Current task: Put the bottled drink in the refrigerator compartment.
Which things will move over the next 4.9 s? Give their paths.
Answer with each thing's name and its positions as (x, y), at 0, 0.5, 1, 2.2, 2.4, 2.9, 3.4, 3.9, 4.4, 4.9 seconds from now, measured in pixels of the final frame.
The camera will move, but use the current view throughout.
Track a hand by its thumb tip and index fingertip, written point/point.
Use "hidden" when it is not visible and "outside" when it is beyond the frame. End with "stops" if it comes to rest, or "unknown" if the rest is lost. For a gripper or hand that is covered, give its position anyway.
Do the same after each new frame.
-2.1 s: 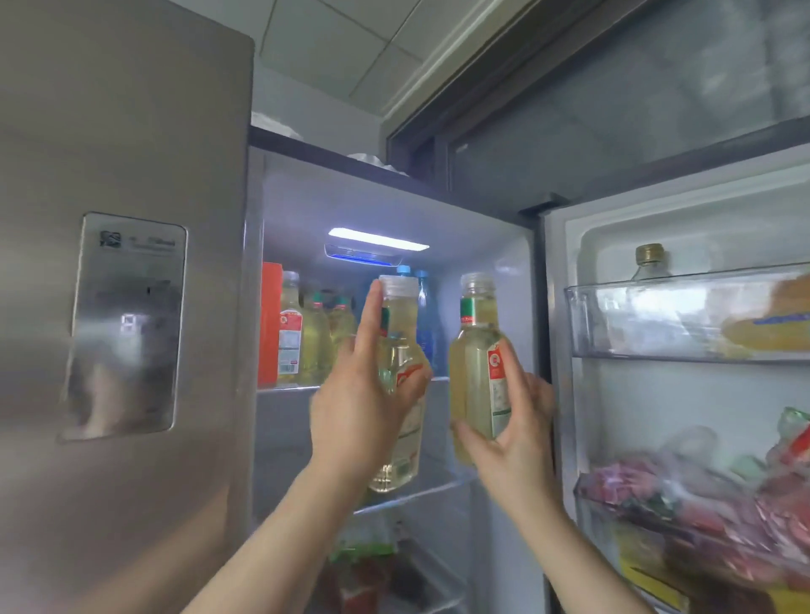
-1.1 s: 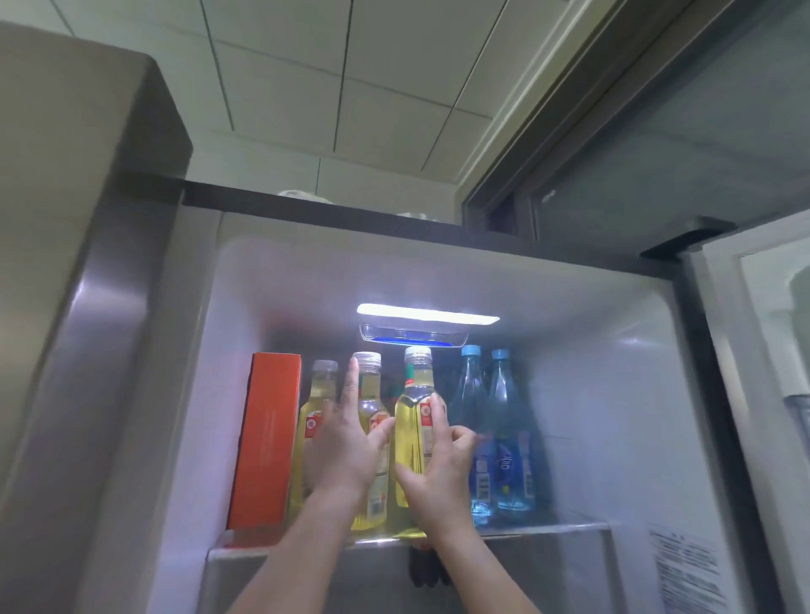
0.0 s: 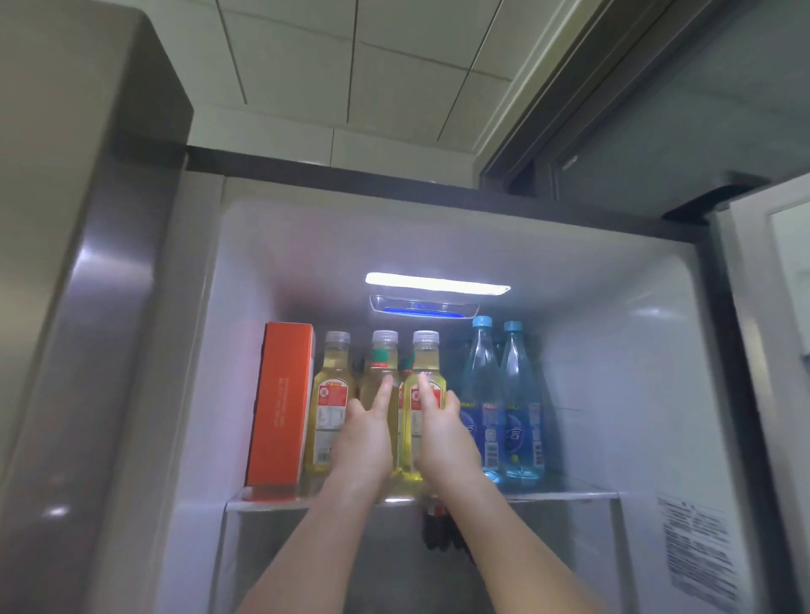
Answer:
yellow drink bottle with white cap: (381, 405) (381, 401) (365, 416) hidden hidden hidden hidden hidden hidden hidden
yellow drink bottle with white cap: (424, 405) (422, 403) (410, 416) hidden hidden hidden hidden hidden hidden hidden
left hand: (377, 447)/(386, 367) (395, 448)/(382, 378) (440, 473)/(402, 413) unknown
right hand: (436, 447)/(425, 368) (407, 451)/(420, 381) (449, 514)/(472, 416) unknown

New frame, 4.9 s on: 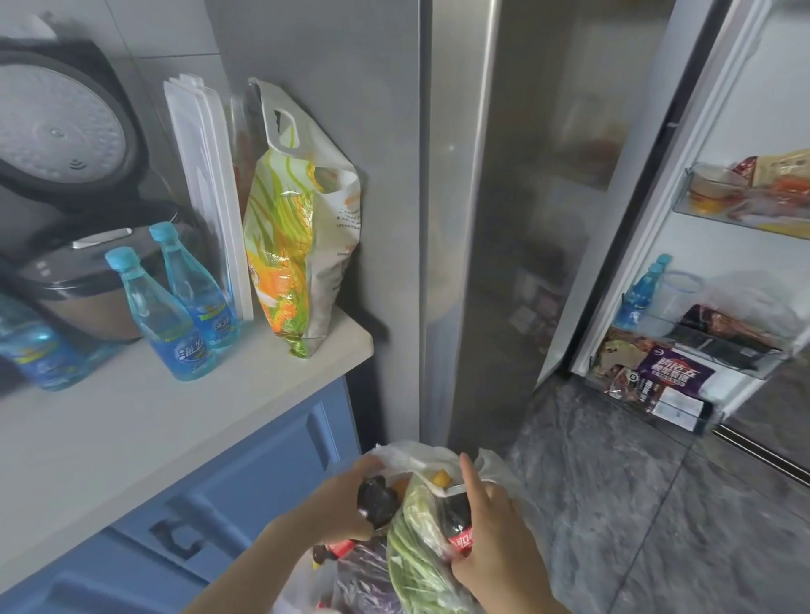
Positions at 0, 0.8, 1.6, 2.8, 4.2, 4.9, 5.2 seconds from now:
small cola bottle with yellow cap: (367, 509) (347, 524) (374, 560) outside outside outside outside
small cola bottle with yellow cap: (459, 527) (462, 539) (466, 565) outside outside outside outside
left hand: (363, 526)/(391, 469) (364, 543)/(359, 490) (352, 606)/(379, 554) outside outside outside outside
right hand: (445, 541)/(472, 448) (437, 574)/(466, 464) (433, 570)/(488, 459) outside outside outside outside

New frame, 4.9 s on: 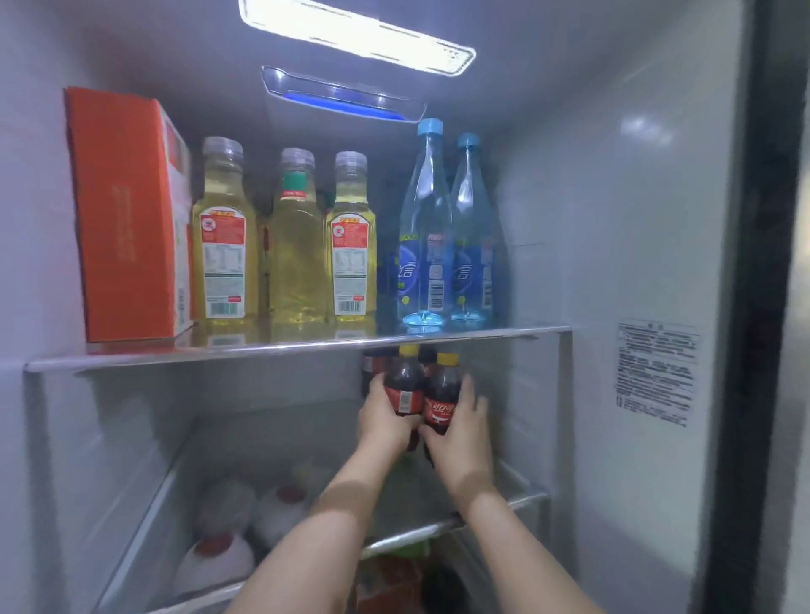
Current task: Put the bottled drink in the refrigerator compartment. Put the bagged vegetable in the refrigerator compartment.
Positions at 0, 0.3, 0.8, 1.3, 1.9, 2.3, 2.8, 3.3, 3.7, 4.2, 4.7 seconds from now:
left hand: (419, 417)/(396, 374) (424, 405)/(405, 370) (424, 419)/(388, 382) outside unknown
right hand: (423, 425)/(465, 369) (426, 414)/(471, 363) (438, 445)/(492, 382) outside unknown

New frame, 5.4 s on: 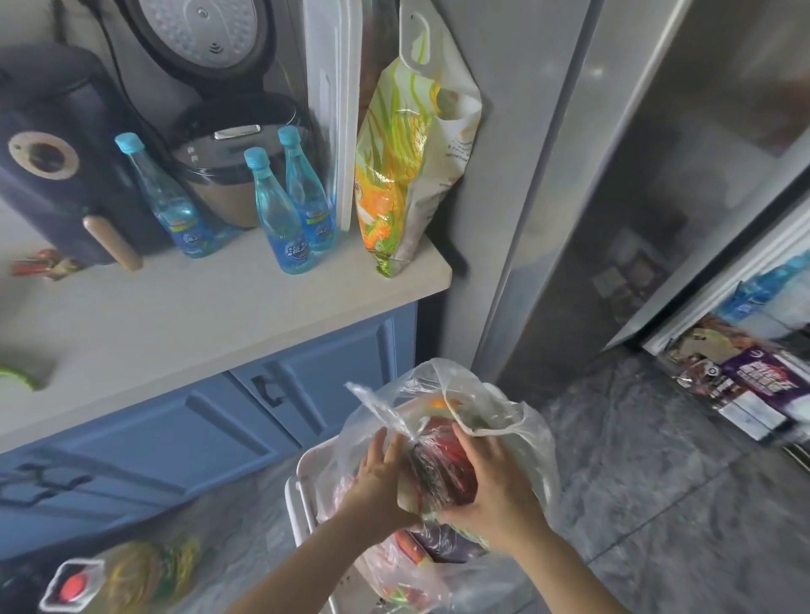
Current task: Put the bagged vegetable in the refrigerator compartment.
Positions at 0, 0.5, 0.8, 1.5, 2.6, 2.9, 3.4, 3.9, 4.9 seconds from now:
knotted clear bag of red vegetables: (439, 468) (436, 485) (448, 489) outside outside outside outside outside outside
left hand: (426, 520)/(402, 426) (409, 527)/(410, 452) (408, 537)/(418, 446) outside outside outside outside outside outside
right hand: (427, 514)/(451, 415) (430, 538)/(453, 428) (445, 538)/(472, 433) outside outside outside outside outside outside

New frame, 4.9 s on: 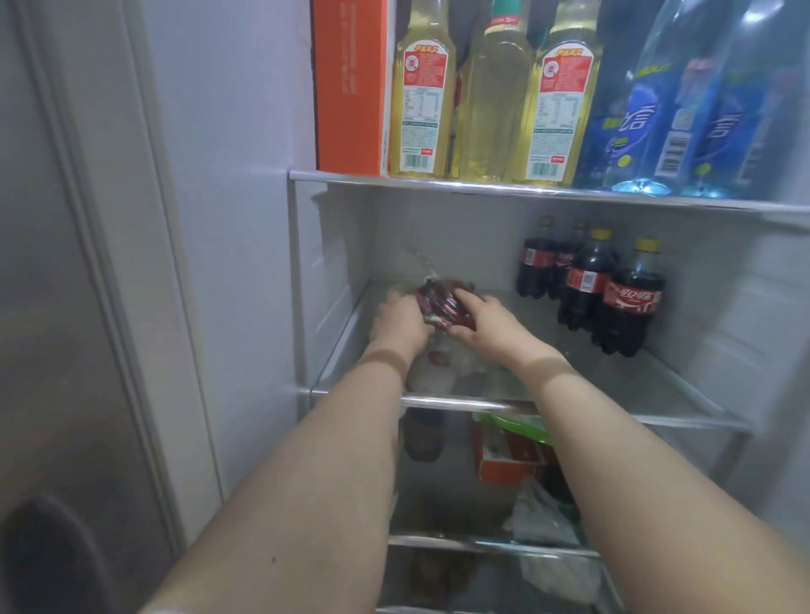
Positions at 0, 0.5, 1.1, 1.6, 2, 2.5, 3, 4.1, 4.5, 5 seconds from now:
left hand: (433, 326)/(420, 307) (543, 502)/(492, 376) outside unknown
right hand: (447, 327)/(458, 288) (525, 480)/(578, 391) outside unknown

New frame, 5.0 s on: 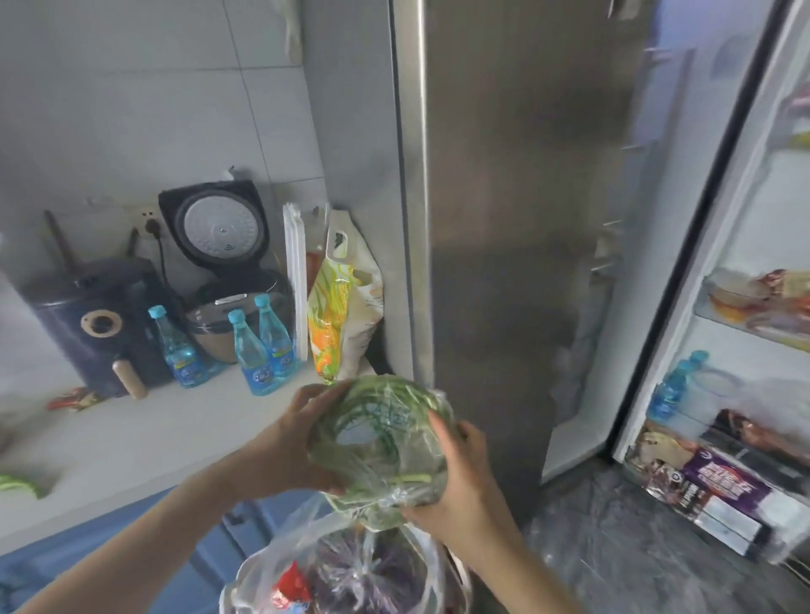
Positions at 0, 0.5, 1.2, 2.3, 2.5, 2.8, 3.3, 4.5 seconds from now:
clear bag of long green beans: (378, 447) (673, 360) (701, 174) (566, 135) (555, 136) (550, 133) (570, 125) hidden
left hand: (347, 492)/(347, 381) (663, 384)/(639, 294) (700, 192)/(673, 143) (559, 130)/(524, 127) (545, 130)/(516, 129) (543, 132)/(517, 131) (628, 130)/(603, 123) (462, 466)/(438, 433)
right hand: (394, 512)/(429, 408) (708, 410)/(744, 325) (705, 204)/(721, 163) (568, 136)/(569, 119) (552, 138)/(555, 125) (548, 137)/(551, 125) (632, 134)/(642, 114) (531, 461)/(533, 408)

